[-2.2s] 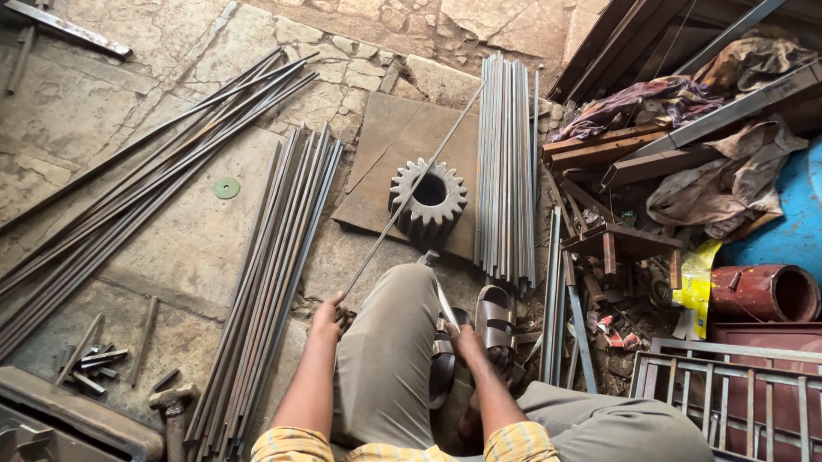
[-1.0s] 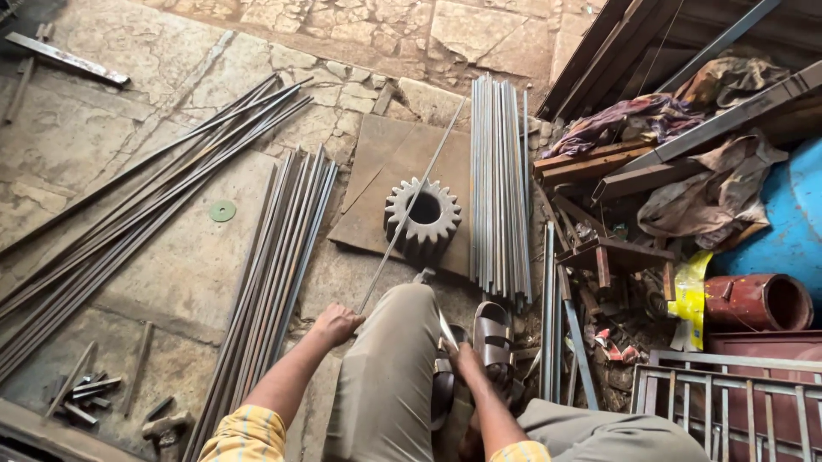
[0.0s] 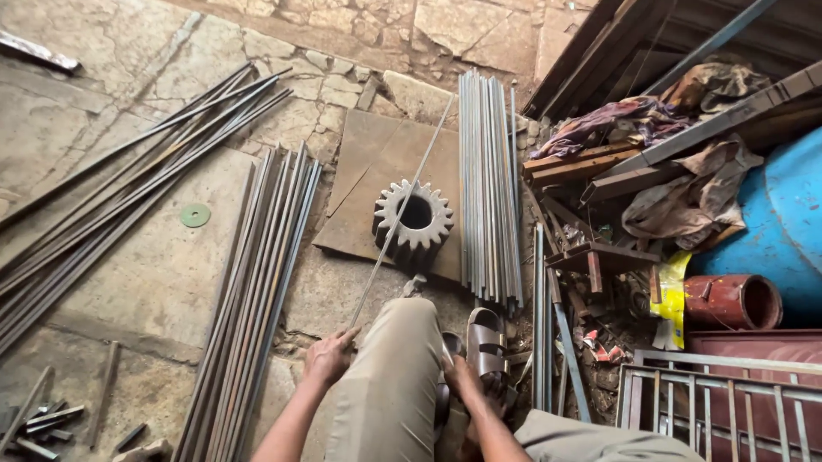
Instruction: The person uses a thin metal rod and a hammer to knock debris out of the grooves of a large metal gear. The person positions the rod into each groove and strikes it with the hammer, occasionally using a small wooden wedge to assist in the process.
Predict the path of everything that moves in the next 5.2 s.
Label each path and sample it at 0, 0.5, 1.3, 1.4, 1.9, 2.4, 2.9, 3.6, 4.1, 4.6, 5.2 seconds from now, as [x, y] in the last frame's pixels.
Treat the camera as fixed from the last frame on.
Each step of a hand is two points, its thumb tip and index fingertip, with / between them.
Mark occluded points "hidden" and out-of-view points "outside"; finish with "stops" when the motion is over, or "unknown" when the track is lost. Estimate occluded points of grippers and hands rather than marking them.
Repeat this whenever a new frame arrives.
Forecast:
thin gray metal rod: [402, 212] [401, 213] [446, 194] [452, 197] [453, 193] [460, 188] [450, 177] [454, 182] [432, 186] [440, 165] [428, 164]
metal-handled hammer: [444, 349] [414, 300] [571, 303] [610, 353] [511, 320] outside [531, 338] [498, 319] [448, 360] hidden hidden
left hand: [353, 347]/[358, 327] [356, 340]/[353, 316] [452, 228]/[469, 234] [461, 229]/[482, 232] [476, 228]/[498, 235] [476, 226]/[491, 229] [462, 227]/[470, 232] [465, 227]/[470, 236] [447, 241]/[459, 250] [450, 186]/[476, 188] [434, 176]/[459, 198]
right hand: [441, 354]/[448, 360] [453, 361]/[444, 376] [514, 368]/[512, 366] [544, 380]/[543, 382] [496, 344]/[504, 354] [575, 399]/[576, 410] [497, 342]/[505, 359] [481, 339]/[486, 355] [442, 363]/[437, 363] [430, 368]/[425, 365] [437, 389]/[438, 375]

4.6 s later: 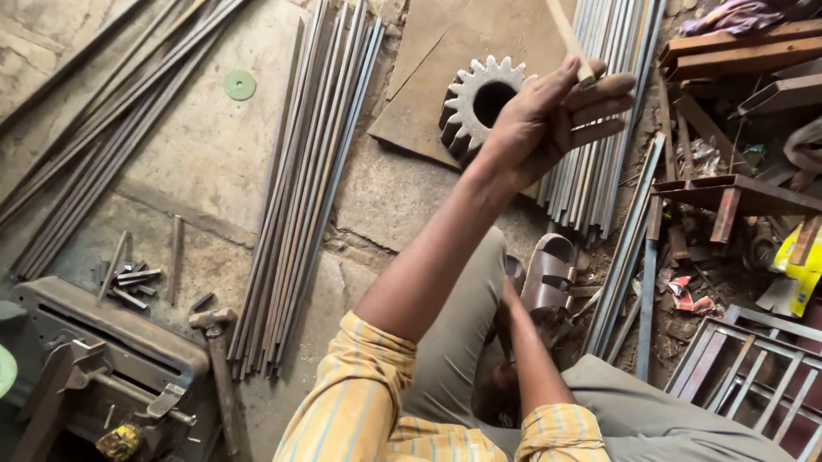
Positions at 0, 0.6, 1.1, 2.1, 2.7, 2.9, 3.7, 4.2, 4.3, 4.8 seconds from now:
thin gray metal rod: [563, 23] [545, 20] [461, 116] [450, 144] [548, 110] [553, 109] [466, 117] [465, 120] [452, 139] [534, 109]
metal-handled hammer: hidden hidden [506, 231] [528, 188] [522, 174] [520, 169] [557, 153] [522, 158] [518, 180] [515, 143]
left hand: [570, 62]/[609, 68] [551, 43]/[580, 84] [440, 191]/[442, 192] [410, 249]/[413, 262] [560, 156]/[591, 167] [565, 147]/[589, 173] [413, 199]/[408, 202] [403, 226]/[398, 230] [410, 221]/[406, 229] [535, 135]/[561, 157]
right hand: [482, 268]/[477, 263] [486, 289]/[489, 274] [499, 284]/[501, 275] [519, 196]/[526, 207] [520, 240]/[522, 236] [516, 247]/[517, 247] [558, 200]/[537, 216] [522, 190]/[514, 215] [521, 206]/[517, 229] [524, 228]/[522, 244]

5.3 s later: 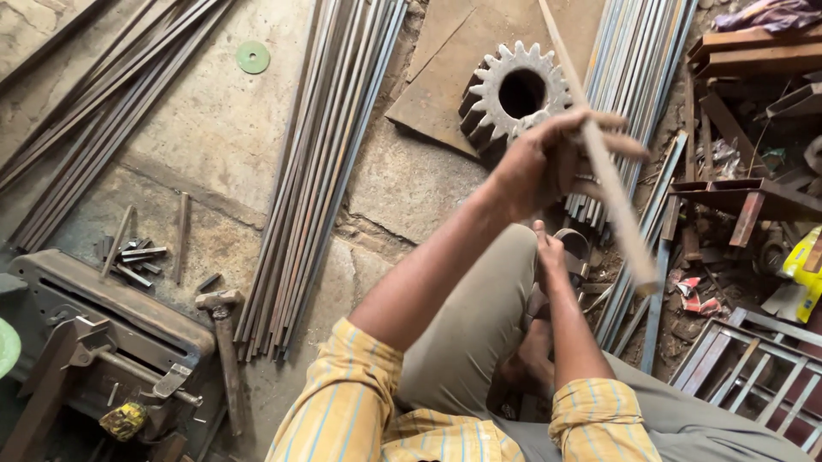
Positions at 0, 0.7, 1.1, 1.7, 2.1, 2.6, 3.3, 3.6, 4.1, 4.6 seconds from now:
thin gray metal rod: [578, 96] [474, 121] [455, 139] [430, 172] [423, 179] [486, 23] [592, 80] [644, 130] [665, 103] [635, 95]
metal-handled hammer: [536, 212] [584, 128] [561, 97] [604, 46] [553, 124] [557, 165] [553, 181] [560, 199] [565, 151] [559, 149]
left hand: [572, 116]/[604, 132] [420, 197]/[416, 210] [388, 235]/[387, 249] [363, 267]/[364, 286] [358, 265]/[362, 282] [439, 152]/[435, 160] [585, 113]/[580, 93] [617, 220]/[629, 167] [671, 187]/[688, 210] [635, 164]/[659, 217]
right hand: [540, 223]/[530, 244] [580, 172]/[557, 189] [566, 140]/[548, 161] [601, 95]/[575, 120] [545, 147]/[535, 176] [554, 196]/[548, 224] [551, 202]/[547, 227] [554, 208]/[547, 228] [579, 209]/[567, 196] [558, 220]/[554, 222]

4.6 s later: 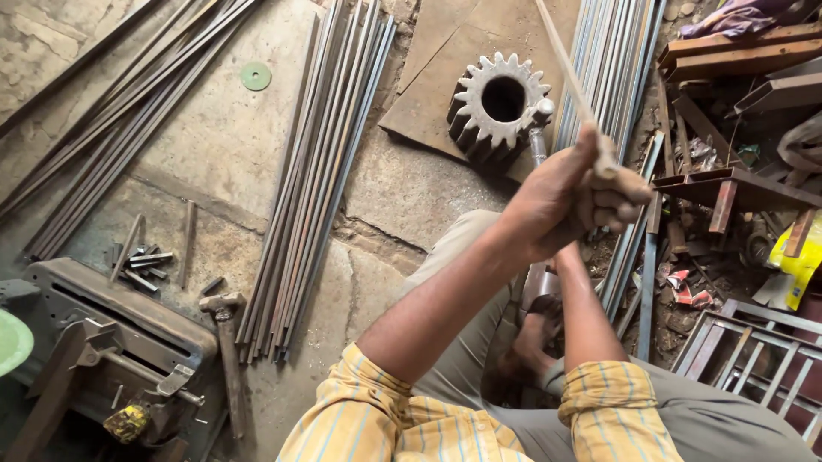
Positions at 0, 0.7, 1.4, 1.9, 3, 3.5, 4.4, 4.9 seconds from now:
thin gray metal rod: [566, 71] [471, 113] [432, 176] [406, 219] [490, 118] [606, 91] [571, 81] [466, 113]
metal-handled hammer: [538, 149] [566, 128] [623, 37] [572, 88] [542, 171] [543, 154] [540, 158] [552, 160]
left hand: [574, 128]/[600, 173] [407, 223]/[407, 233] [356, 292]/[349, 286] [341, 313]/[336, 307] [459, 206]/[465, 214] [615, 166]/[657, 161] [573, 127]/[609, 168] [393, 208]/[387, 208]
right hand: [542, 214]/[540, 218] [561, 175]/[547, 199] [611, 84]/[581, 113] [573, 107]/[556, 139] [539, 201]/[536, 228] [541, 207]/[532, 213] [542, 214]/[540, 237] [554, 191]/[543, 216]

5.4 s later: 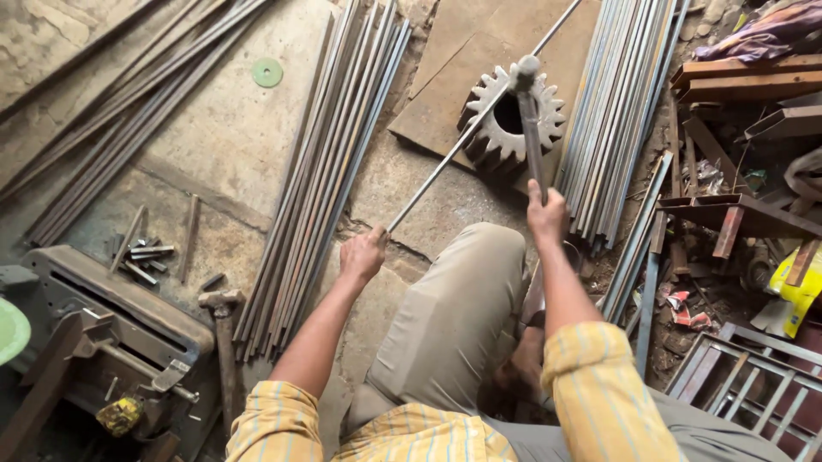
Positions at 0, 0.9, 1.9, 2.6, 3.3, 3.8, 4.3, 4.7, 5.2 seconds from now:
thin gray metal rod: [473, 127] [524, 79] hidden hidden hidden hidden hidden hidden hidden
metal-handled hammer: [533, 148] [488, 212] [493, 207] [491, 211] [489, 208] [551, 221] [620, 90] [613, 67] [557, 160]
thin rusty metal rod: hidden hidden hidden hidden [337, 195] [450, 168] [442, 187] [414, 218] [428, 190]
left hand: [388, 236]/[382, 236] [417, 183]/[410, 192] [529, 165]/[524, 147] [328, 239]/[314, 222] [334, 234]/[328, 230] [367, 266]/[364, 269] [359, 280]/[356, 288] [357, 286]/[350, 283] [364, 270]/[365, 258]
right hand: [532, 182]/[536, 204] [512, 274]/[504, 269] [499, 274]/[492, 284] [512, 271]/[496, 278] [501, 275]/[490, 278] [544, 250]/[529, 260] [604, 125]/[593, 144] [597, 114]/[578, 139] [554, 182]/[548, 204]

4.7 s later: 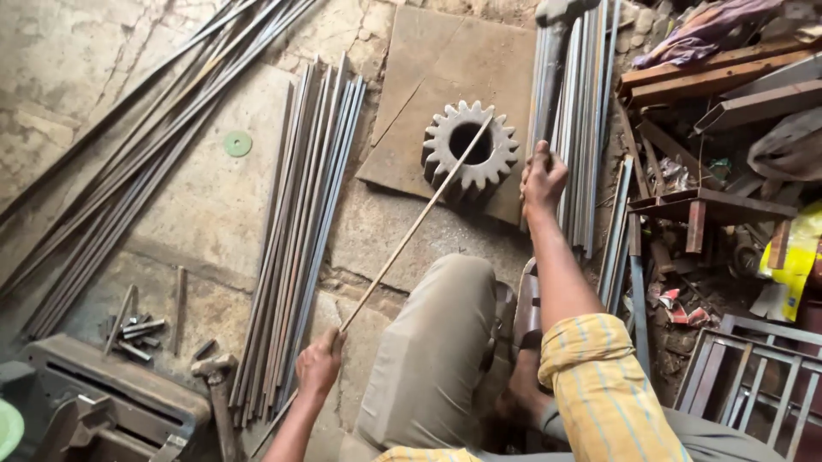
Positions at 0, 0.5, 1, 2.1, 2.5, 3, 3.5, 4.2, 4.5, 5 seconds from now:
metal-handled hammer: [548, 103] [520, 189] [511, 205] [505, 185] [524, 240] [522, 187] [500, 161] [507, 218] [496, 185] [513, 232]
thin rusty metal rod: [392, 261] [403, 232] [442, 149] [518, 132] [505, 133] [446, 153] [447, 161] [433, 187] [476, 151] [496, 138]
left hand: [342, 335]/[337, 332] [350, 318]/[349, 305] [395, 258]/[394, 255] [532, 180]/[561, 187] [508, 184]/[537, 196] [409, 230]/[406, 234] [408, 238]/[403, 239] [401, 280]/[403, 295] [479, 205]/[500, 215] [490, 155]/[521, 167]
right hand: [542, 145]/[531, 169] [520, 209]/[519, 231] [517, 232]/[523, 246] [525, 254]/[526, 262] [527, 254]/[524, 277] [530, 230]/[519, 249] [507, 194]/[504, 219] [511, 244]/[514, 264] [516, 251]/[516, 272] [516, 250]/[517, 272]

